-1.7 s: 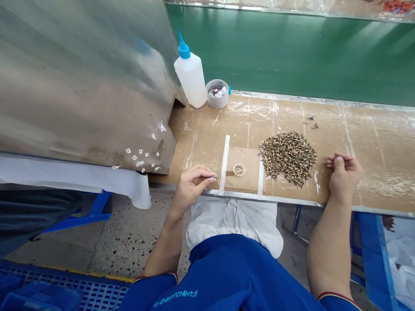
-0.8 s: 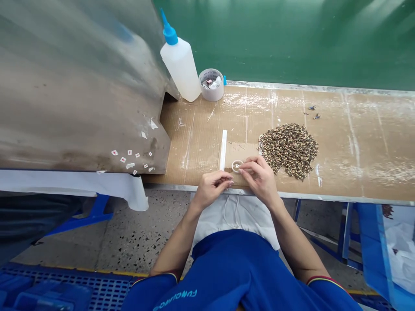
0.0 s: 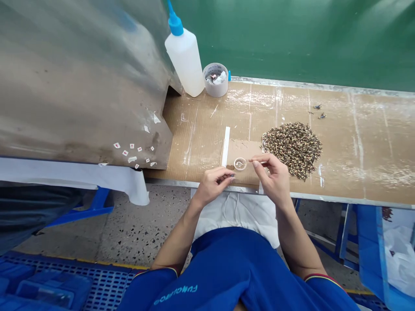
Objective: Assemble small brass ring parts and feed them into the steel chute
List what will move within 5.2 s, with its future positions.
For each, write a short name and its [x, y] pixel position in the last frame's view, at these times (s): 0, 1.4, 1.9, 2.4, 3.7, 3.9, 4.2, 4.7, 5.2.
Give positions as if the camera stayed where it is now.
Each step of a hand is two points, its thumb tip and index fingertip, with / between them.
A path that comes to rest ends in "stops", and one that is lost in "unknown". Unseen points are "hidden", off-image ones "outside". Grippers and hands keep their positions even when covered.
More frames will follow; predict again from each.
small brass ring part: hidden hidden hidden hidden hidden hidden [272, 178] [246, 182] [240, 180]
left hand: [234, 177]/[236, 177] [237, 178]/[239, 178] [236, 179]/[238, 179] [235, 178]/[237, 178] [234, 178]/[235, 178] [234, 178]/[235, 178] [234, 177]/[235, 178] [238, 182]/[238, 185] [240, 182]/[236, 187]
right hand: [252, 162]/[250, 165] [245, 172]/[243, 176] [252, 164]/[248, 169] [257, 167]/[256, 160] [276, 178]/[268, 176] [277, 180]/[271, 177] [274, 179]/[270, 181] [249, 182]/[247, 181] [240, 182]/[239, 181]

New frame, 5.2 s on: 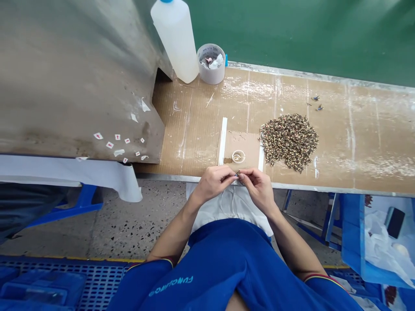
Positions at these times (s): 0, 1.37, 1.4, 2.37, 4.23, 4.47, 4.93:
small dark part: hidden hidden hidden hidden hidden [79, 169] [200, 186]
left hand: [238, 176]/[234, 181] [237, 177]/[235, 178] [237, 177]/[235, 178] [234, 173]/[232, 181] [73, 134]/[74, 133] [76, 169]/[77, 160] [195, 184]/[205, 185]
right hand: [238, 175]/[237, 175] [237, 174]/[237, 178] [238, 174]/[237, 178] [237, 174]/[239, 182] [323, 150]/[321, 152] [322, 148]/[323, 154] [328, 153]/[325, 156]

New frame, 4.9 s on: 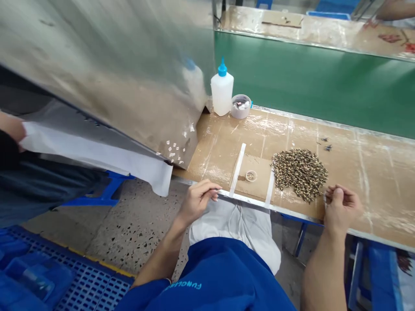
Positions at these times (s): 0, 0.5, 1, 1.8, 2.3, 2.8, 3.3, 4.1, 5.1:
small dark part: [219, 191] [245, 190] [244, 190] [246, 186] [247, 187] stops
left hand: [215, 188]/[222, 191] [248, 190]/[247, 191] [249, 191]/[243, 193] [250, 187]/[243, 189] [248, 188]/[242, 191] stops
right hand: [335, 186]/[334, 189] [260, 177]/[260, 173] [256, 171]/[251, 174] [265, 171]/[262, 174] [262, 179]/[259, 181] [255, 182]/[252, 184] [253, 183]/[249, 186] [286, 184]/[282, 179] [260, 174]/[260, 172]

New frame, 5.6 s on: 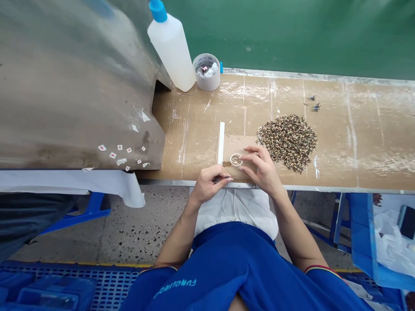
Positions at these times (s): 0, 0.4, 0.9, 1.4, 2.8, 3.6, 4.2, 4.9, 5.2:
right hand: [239, 166]/[238, 161] [238, 168]/[234, 162] [238, 156]/[234, 161] [238, 159]/[234, 164] [236, 170]/[231, 173] [243, 159]/[238, 160] [280, 170]/[276, 171] [270, 170]/[266, 174] [265, 171]/[262, 174]

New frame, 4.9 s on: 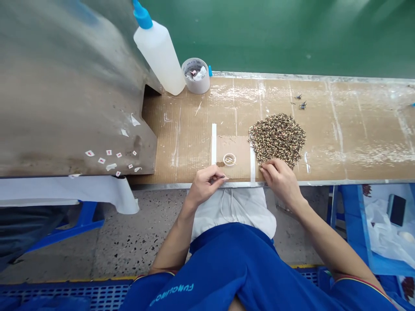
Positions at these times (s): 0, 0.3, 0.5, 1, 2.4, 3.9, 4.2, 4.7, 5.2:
small brass ring part: [261, 166] [254, 168] [241, 176] [230, 174] [230, 177] [232, 177] stops
left hand: [227, 177]/[222, 182] [227, 177]/[223, 180] [229, 177]/[224, 181] [231, 176]/[224, 183] [233, 180]/[225, 185] [232, 179]/[229, 185] stops
right hand: [262, 168]/[259, 172] [257, 169]/[255, 172] [243, 175]/[241, 177] [231, 176]/[230, 177] [230, 179]/[232, 184] [234, 179]/[235, 182] [232, 178]/[236, 184] [235, 179]/[231, 179] [234, 181]/[230, 182]

